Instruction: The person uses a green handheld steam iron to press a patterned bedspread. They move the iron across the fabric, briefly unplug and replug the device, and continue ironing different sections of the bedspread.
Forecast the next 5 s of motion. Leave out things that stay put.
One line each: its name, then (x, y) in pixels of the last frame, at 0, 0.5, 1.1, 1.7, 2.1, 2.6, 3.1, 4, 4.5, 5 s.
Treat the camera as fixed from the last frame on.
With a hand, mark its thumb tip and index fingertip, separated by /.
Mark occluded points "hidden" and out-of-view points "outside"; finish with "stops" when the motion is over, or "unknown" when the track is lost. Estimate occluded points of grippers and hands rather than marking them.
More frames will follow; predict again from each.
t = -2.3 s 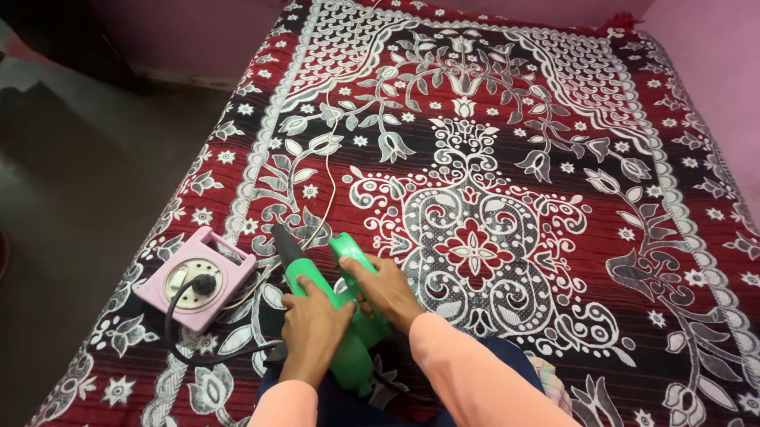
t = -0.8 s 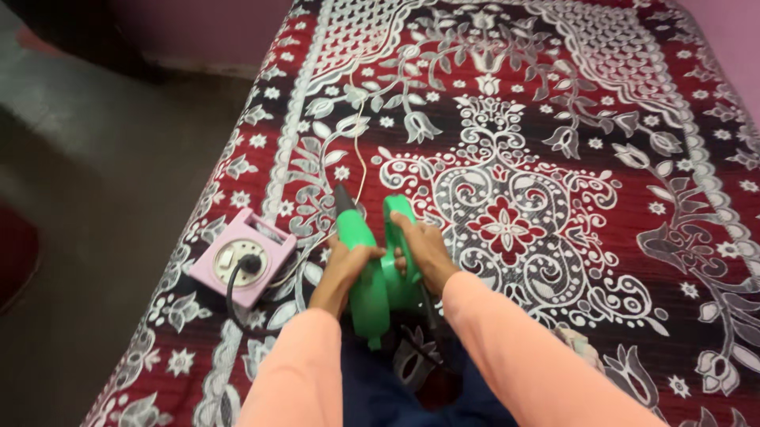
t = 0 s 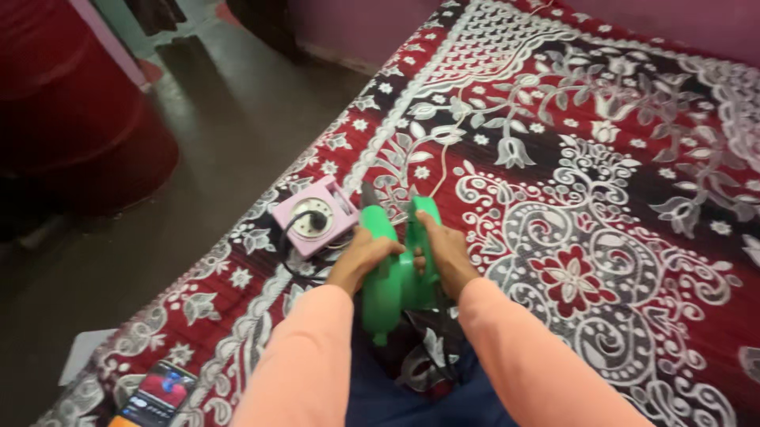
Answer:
green handheld blower (steam iron): (392, 268) (427, 272) (399, 279) (417, 278) (398, 280) (410, 282) (402, 283) (395, 301) (424, 272) (467, 264)
left hand: (400, 252)/(381, 241) (441, 249)/(405, 222) (410, 260)/(380, 241) (428, 259)/(387, 239) (409, 263)/(372, 243) (420, 264)/(395, 249) (411, 270)/(405, 269) (404, 287)/(388, 274) (432, 254)/(420, 239) (437, 235)/(413, 210)
right hand: (421, 216)/(417, 236) (464, 217)/(459, 241) (431, 226)/(426, 249) (449, 225)/(445, 249) (431, 228)/(427, 249) (443, 231)/(440, 253) (434, 233)/(428, 251) (413, 262)/(413, 266) (448, 235)/(448, 245) (494, 240)/(494, 246)

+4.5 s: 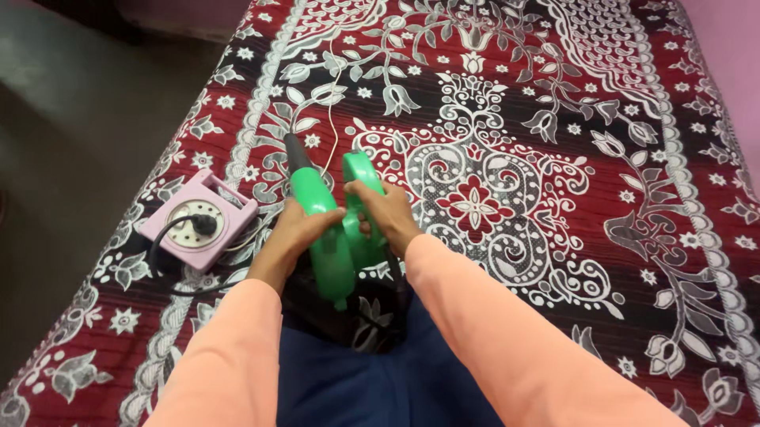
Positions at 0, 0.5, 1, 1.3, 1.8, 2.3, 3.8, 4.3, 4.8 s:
green handheld blower (steam iron): (336, 231) (379, 205) (366, 211) (360, 210) (358, 216) (370, 209) (395, 200) (377, 214) (393, 215)
left hand: (339, 211)/(324, 200) (340, 191)/(308, 172) (353, 195)/(323, 177) (354, 204)/(316, 180) (354, 214)/(301, 173) (362, 224)/(311, 172) (380, 209)/(345, 169) (380, 218)/(349, 188) (386, 211)/(359, 186)
right hand: (349, 186)/(352, 197) (394, 179)/(396, 186) (379, 189)/(380, 191) (374, 180)/(373, 182) (394, 169)/(375, 189) (391, 145)/(379, 190) (425, 145)/(407, 189) (418, 172)/(396, 202) (390, 166)/(416, 144)

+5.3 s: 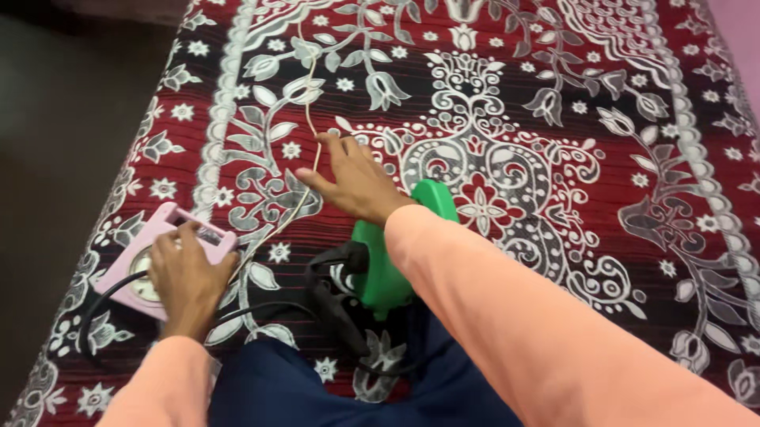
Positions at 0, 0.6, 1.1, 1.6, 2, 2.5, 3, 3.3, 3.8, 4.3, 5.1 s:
black power plug with cord: hidden hidden (182, 238) (180, 255) (177, 255) (158, 265) (157, 267) (174, 261) hidden hidden (172, 213)
left hand: (236, 255)/(195, 226) (181, 269)/(179, 256) (177, 242)/(174, 242) (180, 267)/(176, 254) (178, 265)/(175, 249) (156, 272)/(162, 261) (158, 278)/(165, 267) (171, 273)/(172, 274) (185, 277)/(188, 277) (188, 277)/(190, 274) (184, 256)/(156, 250)
right hand: (299, 176)/(321, 136) (195, 206)/(215, 157) (232, 190)/(255, 150) (262, 185)/(283, 155) (249, 197)/(265, 168) (275, 186)/(272, 171) (275, 191)/(273, 172) (272, 193)/(269, 171) (288, 195)/(283, 171) (289, 207)/(285, 185) (299, 217)/(297, 198)

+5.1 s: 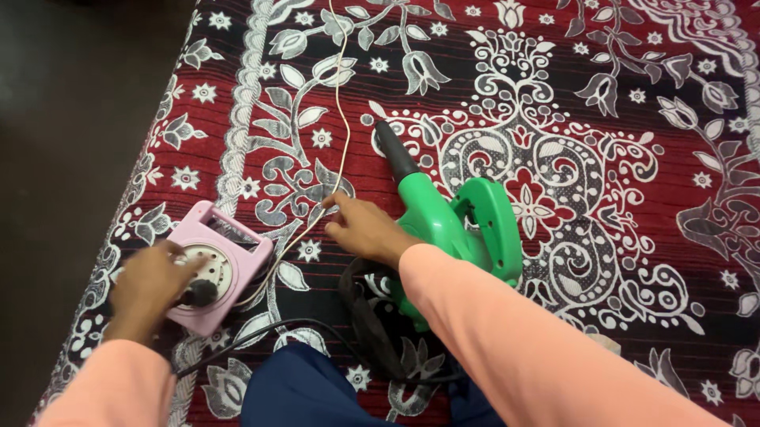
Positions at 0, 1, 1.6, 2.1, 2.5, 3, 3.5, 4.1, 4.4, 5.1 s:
pink extension cord reel: (207, 268) (220, 267) (233, 214) (338, 135) (465, 116) (512, 135) outside outside outside outside
left hand: (204, 263)/(175, 255) (210, 282)/(200, 289) (205, 200)/(200, 214) (292, 98)/(273, 113) (393, 62)/(351, 85) (450, 71)/(381, 86) outside outside outside outside
right hand: (330, 228)/(327, 205) (278, 254)/(284, 249) (285, 188)/(306, 173) (377, 113)/(395, 83) (506, 84)/(495, 62) (579, 168)/(482, 202) outside/(617, 124) outside outside outside

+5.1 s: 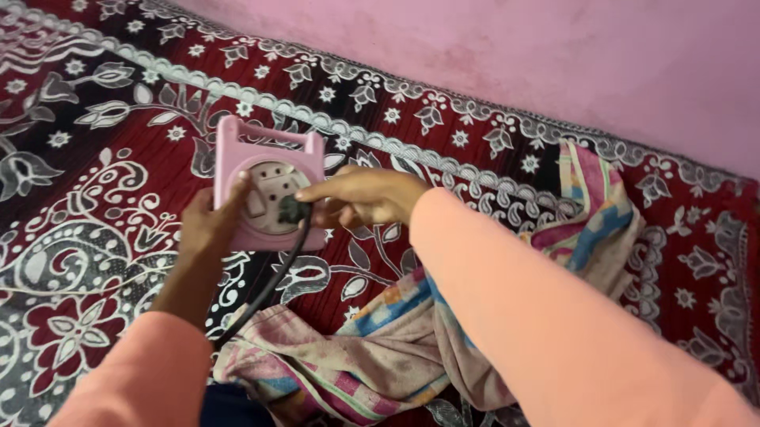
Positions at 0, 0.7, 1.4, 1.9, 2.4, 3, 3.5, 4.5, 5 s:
pink extension cord reel: (271, 190) (335, 269) (324, 259) (327, 265) (325, 266) (331, 265) (328, 261) (328, 258) (328, 255)
black power plug with cord: (293, 210) (359, 264) (357, 259) (358, 265) (360, 263) (358, 259) (352, 255) (349, 251) (345, 260)
left hand: (242, 177)/(235, 194) (323, 308)/(310, 273) (326, 315)/(325, 287) (328, 323)/(332, 290) (328, 325)/(333, 293) (330, 322)/(336, 289) (328, 306)/(332, 255) (331, 311)/(338, 273) (336, 312)/(335, 275)
right hand: (301, 195)/(301, 207) (371, 273)/(371, 280) (373, 268)/(370, 265) (379, 265)/(372, 259) (377, 260)/(371, 254) (370, 248)/(366, 245) (367, 246)/(363, 239) (342, 251)/(342, 247) (334, 258)/(332, 257)

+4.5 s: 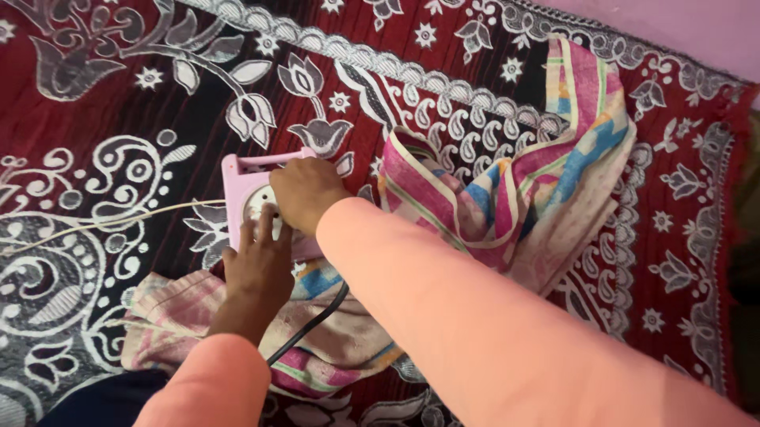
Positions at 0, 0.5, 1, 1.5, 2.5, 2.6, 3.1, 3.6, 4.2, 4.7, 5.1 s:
pink extension cord reel: (271, 204) (270, 199) (258, 204) (262, 255) stops
black power plug with cord: (291, 199) (284, 213) (277, 226) (270, 240) (237, 325) (226, 365) hidden hidden hidden hidden (216, 338)
left hand: (281, 268)/(287, 221) (289, 268)/(282, 224) (271, 264)/(264, 201) (15, 310)/outside outside outside outside outside outside outside outside
right hand: (286, 195)/(287, 189) (277, 205)/(276, 202) (280, 209)/(276, 201) (89, 185)/(129, 138) outside outside outside (149, 330)/(152, 310) (220, 265)/(228, 254) (147, 350)/(108, 296) outside

